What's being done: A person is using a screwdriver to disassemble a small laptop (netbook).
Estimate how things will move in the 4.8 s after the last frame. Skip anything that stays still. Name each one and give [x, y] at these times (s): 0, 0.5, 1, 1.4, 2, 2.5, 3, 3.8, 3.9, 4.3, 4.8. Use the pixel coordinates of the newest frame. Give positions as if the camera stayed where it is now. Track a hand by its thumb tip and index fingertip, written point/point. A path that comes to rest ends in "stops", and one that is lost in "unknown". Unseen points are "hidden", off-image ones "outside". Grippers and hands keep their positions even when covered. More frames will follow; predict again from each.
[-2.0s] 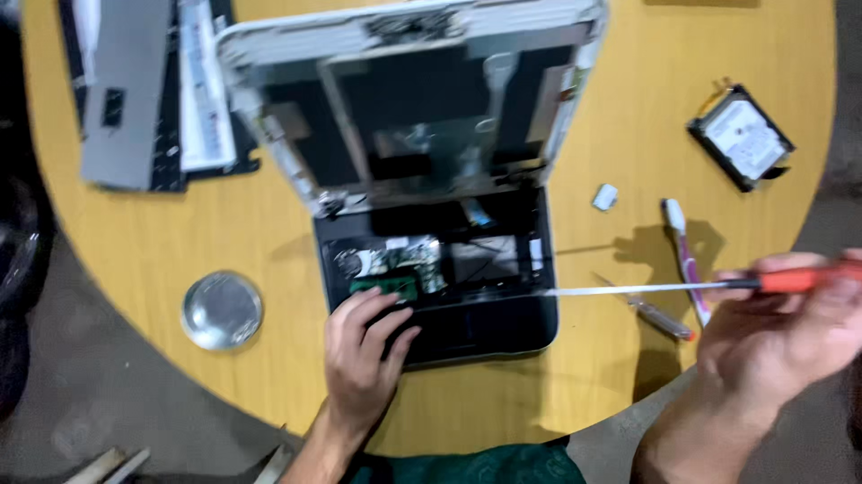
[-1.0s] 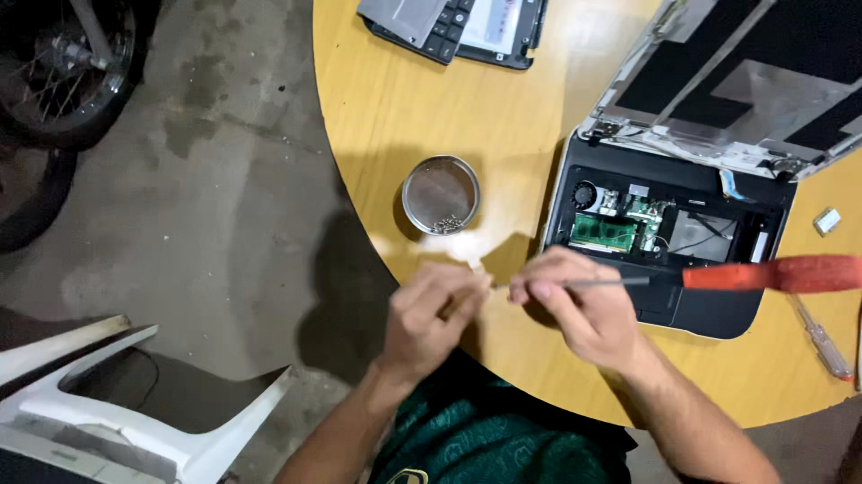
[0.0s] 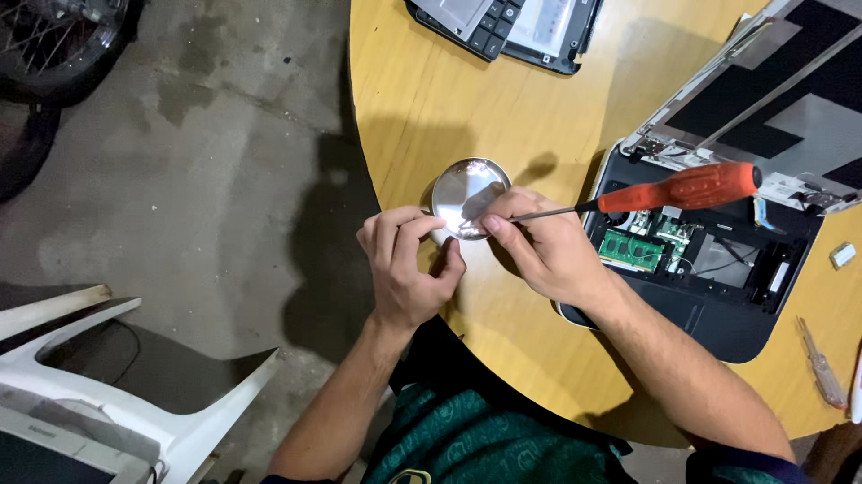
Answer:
long red-handled screwdriver: [609, 203] [600, 208] [630, 207] [765, 233] outside outside outside outside outside outside outside
left hand: [453, 240]/[444, 224] [452, 240]/[442, 224] [452, 243]/[444, 225] [509, 266]/[492, 233] [657, 307]/[673, 280] [715, 323]/[726, 321] [644, 305]/[636, 303] [671, 348]/[675, 325] [716, 374]/[718, 347] [775, 388]/[792, 378] [774, 381]/[790, 380]
right hand: [489, 217]/[483, 227] [485, 218]/[475, 226] [496, 216]/[486, 225] [585, 234]/[559, 241] [760, 303]/[715, 297] [807, 325]/[763, 315] [807, 334]/[767, 325] [789, 356]/[753, 349] [796, 366]/[761, 358] [835, 387]/[795, 376] [825, 386]/[788, 375]

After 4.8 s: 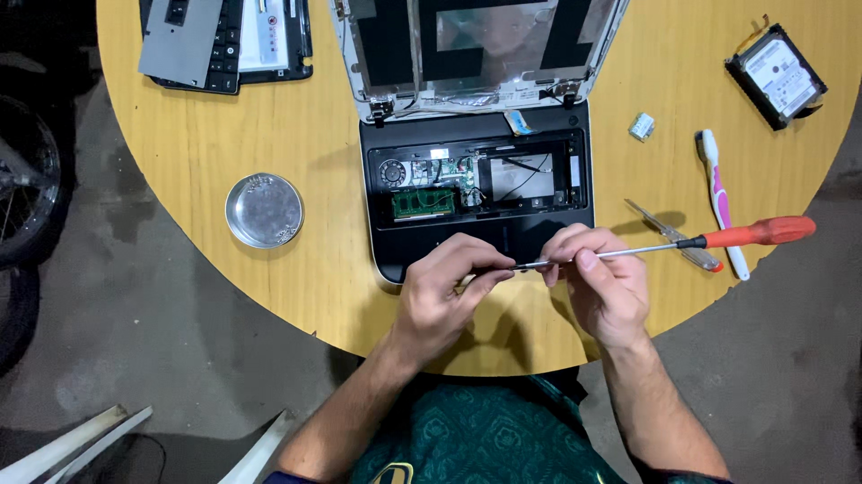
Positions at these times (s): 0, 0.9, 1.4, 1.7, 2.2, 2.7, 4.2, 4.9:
long red-handled screwdriver: [714, 239] [775, 239] [791, 247] [792, 244] [768, 243] [600, 206] [689, 285] [782, 346]
left hand: [506, 268]/[513, 263] [520, 285]/[510, 245] [571, 283]/[566, 251] [571, 282]/[567, 252] [550, 268]/[549, 256] [249, 235]/[248, 235] [461, 265]/[462, 256] [529, 283]/[533, 277]
right hand: [585, 256]/[561, 259] [634, 244]/[600, 252] [660, 266]/[630, 262] [660, 266]/[632, 260] [624, 272]/[599, 266] [480, 237]/[467, 240] [547, 266]/[524, 265] [614, 303]/[587, 299]

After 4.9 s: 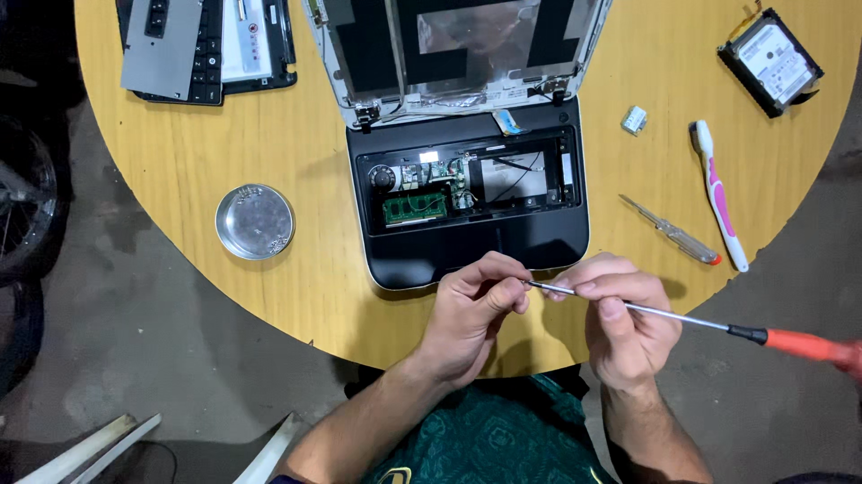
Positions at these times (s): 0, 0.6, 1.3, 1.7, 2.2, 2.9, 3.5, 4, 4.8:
long red-handled screwdriver: [777, 339] [799, 360] [820, 320] [846, 184] [723, 84] [774, 137] [776, 173] [720, 179] [630, 183]
left hand: [522, 281]/[526, 275] [539, 284]/[542, 279] [557, 287]/[557, 276] [570, 252]/[537, 184] [540, 224]/[541, 196] [549, 236]/[554, 226] [547, 244]/[549, 242] [429, 285]/[394, 243] [403, 278]/[363, 232]
right hand: [608, 299]/[581, 297] [625, 304]/[600, 301] [634, 292]/[603, 294] [658, 167]/[635, 177] [602, 103]/[597, 112] [630, 147]/[615, 156] [627, 180]/[606, 186] [576, 185]/[556, 196] [498, 194]/[488, 206]

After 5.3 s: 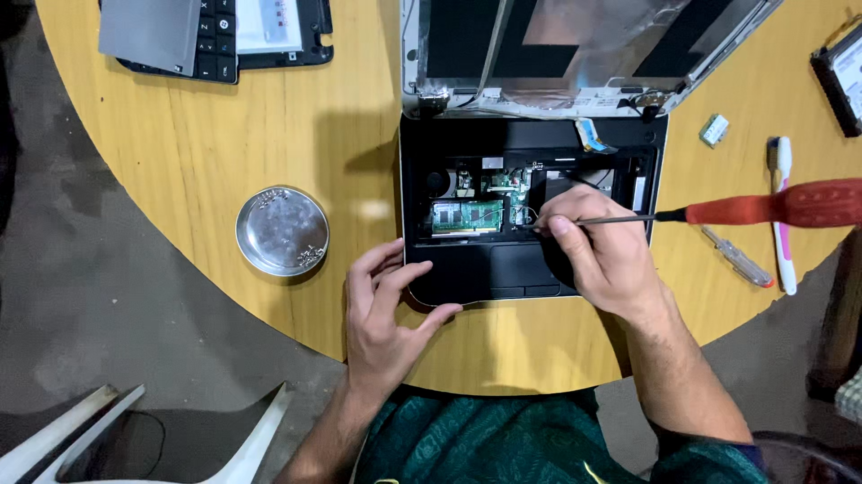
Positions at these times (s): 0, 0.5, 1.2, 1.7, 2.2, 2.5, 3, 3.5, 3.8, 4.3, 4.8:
long red-handled screwdriver: [696, 214] [666, 227] [620, 212] [588, 267] [651, 312] [616, 315] [624, 305] [614, 336] [599, 326] [624, 295] [683, 261]
left hand: [457, 306]/[424, 261] [457, 307]/[427, 262] [601, 304]/[610, 231] [602, 270]/[635, 246] [639, 324]/[638, 279] [589, 282]/[580, 295] [594, 276]/[608, 265] [592, 320]/[599, 301] [583, 297]/[583, 291] [442, 279]/[426, 255] [437, 276]/[420, 256]
right hand: [556, 214]/[543, 225] [544, 225]/[537, 232] [523, 228]/[528, 228] [566, 263]/[601, 198] [657, 343]/[727, 376] [631, 393]/[684, 400] [668, 376]/[674, 357] [620, 384]/[651, 387] [593, 368]/[631, 370] [681, 325]/[742, 333] [786, 290]/[826, 239]

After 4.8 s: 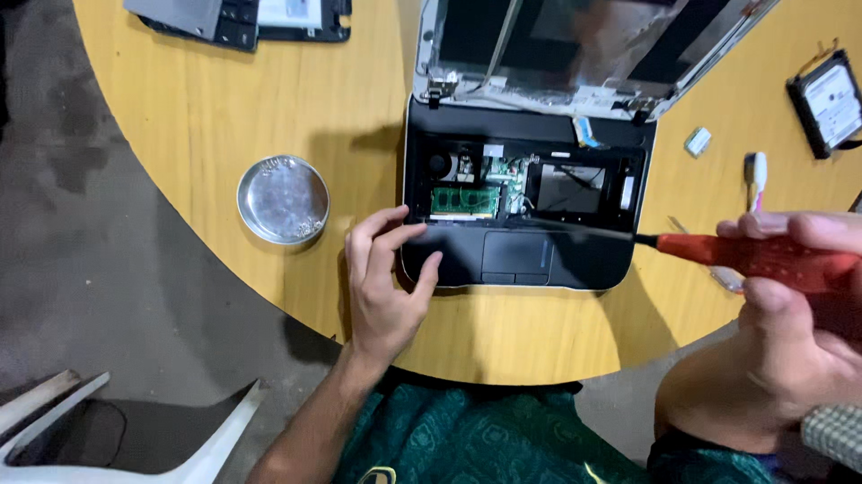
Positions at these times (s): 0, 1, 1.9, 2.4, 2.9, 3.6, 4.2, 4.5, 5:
long red-handled screwdriver: [669, 245] [615, 217] [435, 164] [423, 169] [441, 167] [568, 155] [581, 163] [606, 172] [685, 201]
left hand: [435, 251]/[420, 228] [390, 279]/[384, 273] [296, 244]/[288, 230] [311, 247]/[306, 229] [315, 247]/[306, 232] [312, 243]/[307, 228] [292, 228]/[284, 239] [289, 228]/[286, 228] [431, 255]/[434, 244]
right hand: [763, 272]/[799, 225] [723, 218]/[716, 178] [497, 147]/[521, 101] [500, 151]/[522, 114] [507, 148]/[528, 103] [664, 137]/[663, 101] [675, 147]/[685, 107] [706, 160]/[716, 123] [798, 193]/[813, 171]

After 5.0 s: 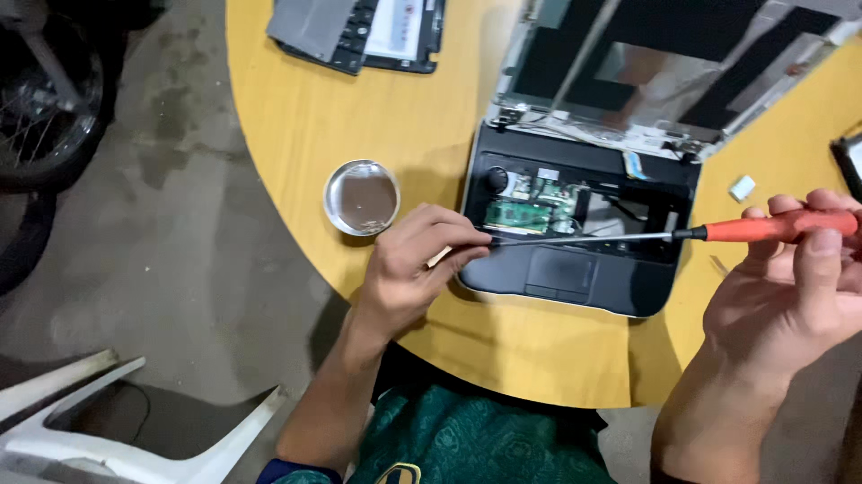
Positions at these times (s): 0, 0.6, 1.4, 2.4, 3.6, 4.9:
long red-handled screwdriver: [715, 233] [788, 264] [757, 255] [756, 243] [757, 263] [833, 291]
left hand: [483, 248]/[486, 238] [586, 265]/[579, 258] [576, 260]/[568, 258] [563, 253]/[555, 250] [566, 267]/[556, 262] [558, 294]/[539, 229]
right hand: [821, 229]/[837, 213] outside [856, 251]/outside [855, 230]/outside outside [722, 280]/[724, 263]

